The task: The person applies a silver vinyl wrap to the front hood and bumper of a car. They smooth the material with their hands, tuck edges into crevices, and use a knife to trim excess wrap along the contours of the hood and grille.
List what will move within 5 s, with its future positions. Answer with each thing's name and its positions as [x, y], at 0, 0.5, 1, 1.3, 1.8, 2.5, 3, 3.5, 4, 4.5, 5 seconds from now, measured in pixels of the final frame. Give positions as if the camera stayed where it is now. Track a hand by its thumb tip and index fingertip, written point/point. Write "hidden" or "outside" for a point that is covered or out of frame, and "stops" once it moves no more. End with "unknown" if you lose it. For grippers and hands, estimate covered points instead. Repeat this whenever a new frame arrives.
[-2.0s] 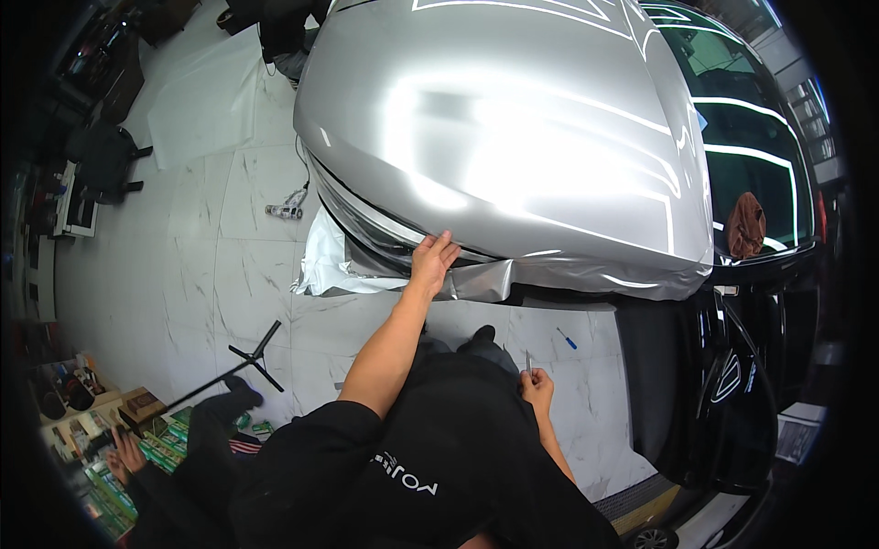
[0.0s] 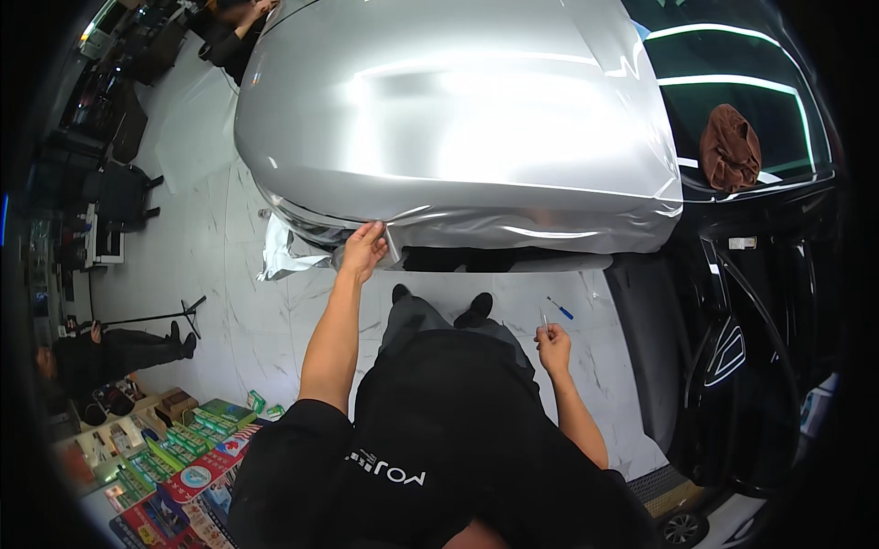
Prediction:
silver utility knife: [544, 321] [528, 301] [472, 240] [424, 218] [413, 214] [408, 214] [413, 220] [412, 218] [412, 218] [419, 224] [425, 259]
left hand: [376, 222]/[379, 222] [398, 223]/[399, 229] [408, 223]/[412, 230] [406, 223]/[411, 229] [404, 221]/[408, 225] stops
right hand: [537, 327]/[538, 331] [528, 310]/[529, 307] [474, 248]/[474, 237] [438, 220]/[431, 211] [433, 218]/[419, 207] [427, 218]/[411, 206] [432, 221]/[418, 214] [429, 224]/[418, 214] [429, 225]/[418, 214] [434, 233]/[427, 225] [420, 252]/[423, 257]

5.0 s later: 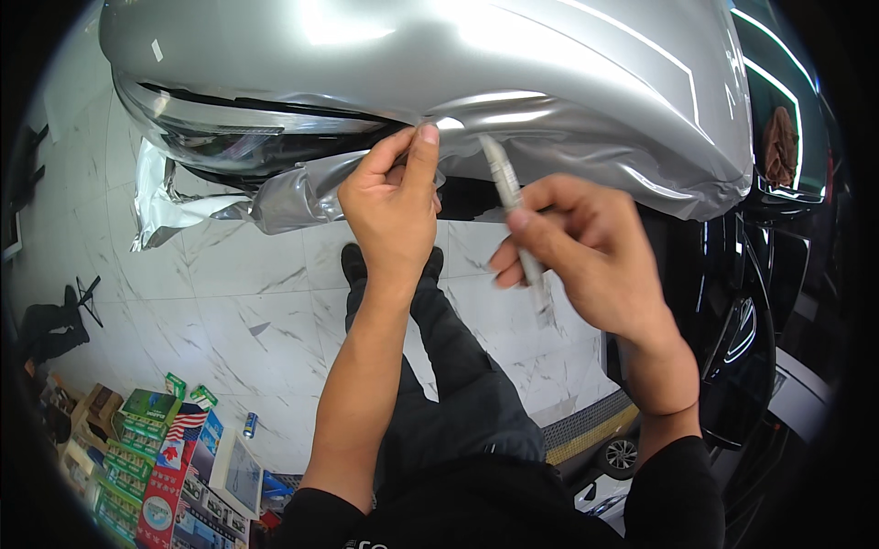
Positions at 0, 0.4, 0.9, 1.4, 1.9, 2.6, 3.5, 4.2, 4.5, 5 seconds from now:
silver utility knife: [518, 226] [472, 241] [463, 214] [455, 213] [472, 207] [528, 113] [477, 98] stops
silver vinyl wrap film: [464, 154] [487, 155] [488, 147] [484, 141] [501, 155] [507, 154] [496, 155] stops
left hand: [429, 127]/[431, 130] [430, 131]/[431, 135] [427, 137]/[431, 132] [428, 138]/[431, 129] [450, 154]/[445, 146] [442, 114]/[450, 124] [440, 110]/[455, 113] stops
right hand: [512, 211]/[505, 219] [463, 199]/[433, 213] [453, 170]/[426, 187] [441, 166]/[429, 198] [486, 238]/[475, 229] [579, 136]/[562, 103] [534, 122]/[504, 83] stops

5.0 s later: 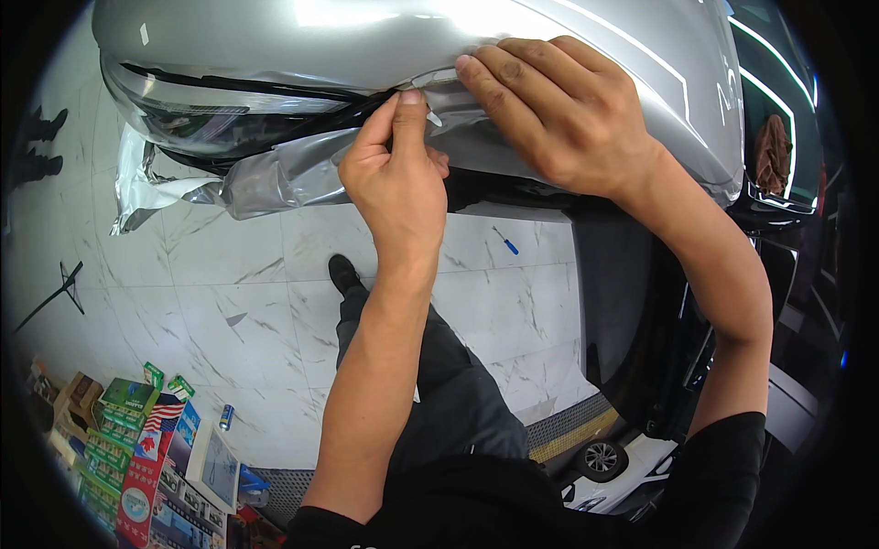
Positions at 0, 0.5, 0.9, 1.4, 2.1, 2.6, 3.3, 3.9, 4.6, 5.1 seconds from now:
silver utility knife: [444, 75] [463, 77] [479, 80] [496, 81] [523, 88] [543, 94] [570, 106] [587, 116] [607, 126] [619, 132]
silver vinyl wrap film: [470, 141] [472, 139] [477, 140] [482, 137] [493, 135] [504, 137] [516, 139] [524, 143] [531, 145] [534, 146]
left hand: [407, 89]/[425, 92] [407, 90]/[424, 94] [405, 91]/[421, 92] [405, 93]/[417, 95] [402, 99]/[415, 102] [399, 104]/[413, 113] [393, 113]/[407, 119] [386, 123]/[400, 127] [380, 132]/[395, 140] [371, 136]/[385, 148]
right hand: [503, 101]/[469, 61] [514, 109]/[493, 67] [521, 115]/[509, 77] [537, 113]/[528, 77] [561, 120]/[554, 85] [577, 125]/[573, 92] [596, 136]/[596, 107] [609, 146]/[612, 119] [627, 152]/[629, 128] [635, 158]/[640, 135]

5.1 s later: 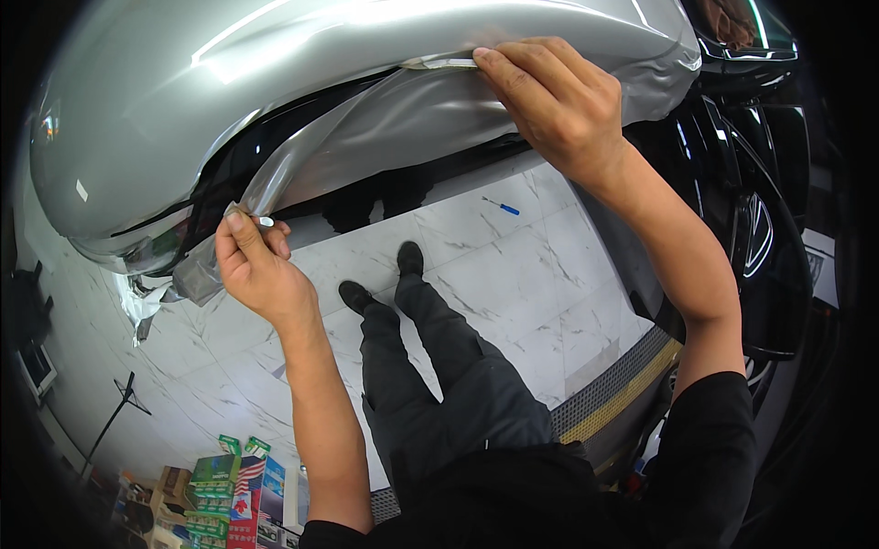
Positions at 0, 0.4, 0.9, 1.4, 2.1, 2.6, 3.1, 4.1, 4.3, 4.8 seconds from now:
silver utility knife: [459, 63] [482, 60] [510, 59] [534, 60] [564, 59] [577, 59] [593, 60] [623, 63] [629, 64] [652, 87]
silver vinyl wrap film: [396, 128] [408, 123] [416, 120] [426, 119] [437, 112] [439, 110] [445, 108] [454, 104] [456, 103] [441, 116]
left hand: [227, 214]/[253, 211] [224, 218]/[251, 216] [219, 222]/[247, 220] [216, 227]/[241, 227] [210, 230]/[235, 231] [208, 232]/[231, 234] [207, 232]/[228, 227] [204, 234]/[223, 232] [204, 236]/[218, 230] [239, 238]/[259, 236]
right hand: [504, 79]/[481, 51] [525, 74]/[504, 48] [549, 72]/[532, 49] [568, 75]/[557, 53] [591, 76]/[585, 53] [604, 76]/[599, 55] [613, 77]/[611, 57] [629, 78]/[634, 61] [634, 76]/[640, 62] [666, 94]/[669, 81]

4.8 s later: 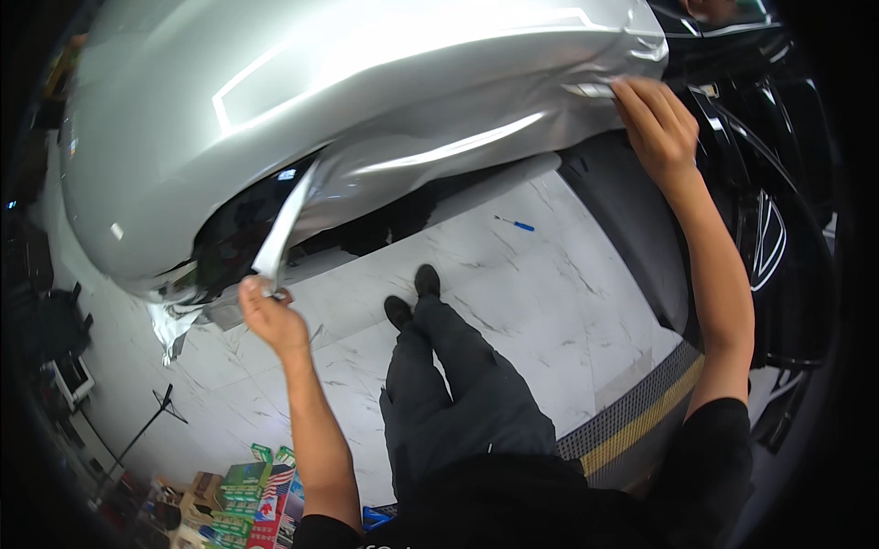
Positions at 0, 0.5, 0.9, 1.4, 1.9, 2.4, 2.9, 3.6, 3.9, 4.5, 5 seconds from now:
silver utility knife: [602, 91] [656, 335] [660, 313] [692, 292] [697, 254] [701, 247] [739, 229] [732, 208] [735, 196] [670, 100] [561, 68]
silver vinyl wrap film: [407, 156] [403, 160] [387, 147] [441, 127] [531, 110] [518, 107] [517, 106] [539, 93] [526, 102] [540, 103] [553, 109]
left hand: [241, 282]/[259, 278] [393, 271]/[400, 287] [343, 195]/[277, 187] [413, 194]/[406, 191] [517, 178]/[473, 167] [476, 138]/[465, 130] [471, 135]/[478, 135] [496, 105]/[476, 106] [491, 111]/[480, 110] [489, 106]/[473, 108] [515, 90]/[497, 95]
right hand: [622, 95]/[617, 79] [652, 325]/[656, 321] [659, 315]/[664, 309] [686, 293]/[690, 284] [697, 263]/[699, 253] [700, 259]/[700, 250] [738, 237]/[738, 226] [731, 219]/[728, 210] [737, 203]/[736, 191] [677, 107]/[676, 94] [583, 71]/[580, 56]

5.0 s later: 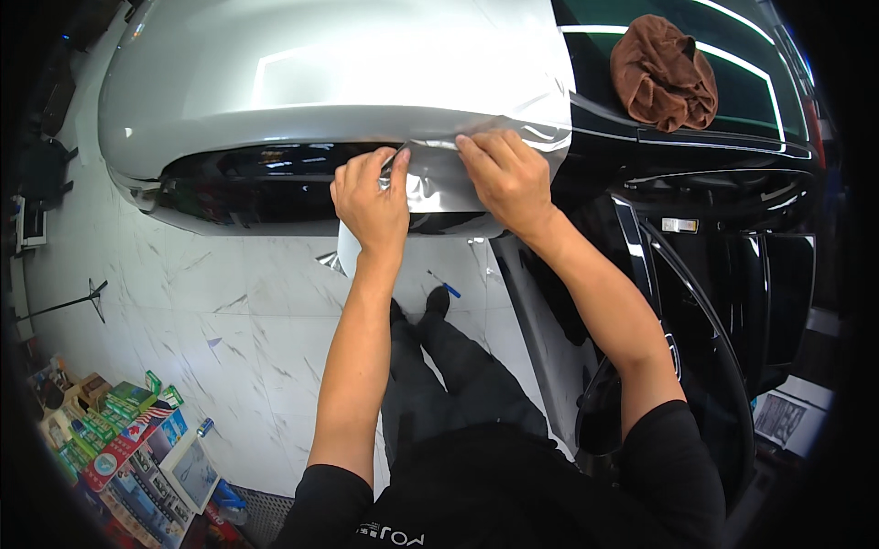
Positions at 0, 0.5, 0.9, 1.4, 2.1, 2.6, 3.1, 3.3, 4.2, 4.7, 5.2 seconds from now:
silver utility knife: [444, 144] [440, 145] [439, 143] [446, 141] [459, 140] [460, 139] [471, 136] [478, 135] [502, 123] [515, 114] [524, 110]
silver vinyl wrap film: [437, 180] [436, 181] [437, 180] [440, 180] [447, 179] [448, 178] [453, 177] [456, 177] [467, 174] [474, 173] [475, 171]
right hand: [471, 153]/[464, 137] [465, 151]/[458, 139] [467, 156]/[457, 138] [474, 154]/[464, 134] [489, 153]/[479, 131] [493, 152]/[477, 129] [503, 151]/[490, 127] [509, 148]/[496, 123] [534, 131]/[520, 112] [547, 121]/[530, 102] [555, 114]/[539, 96]

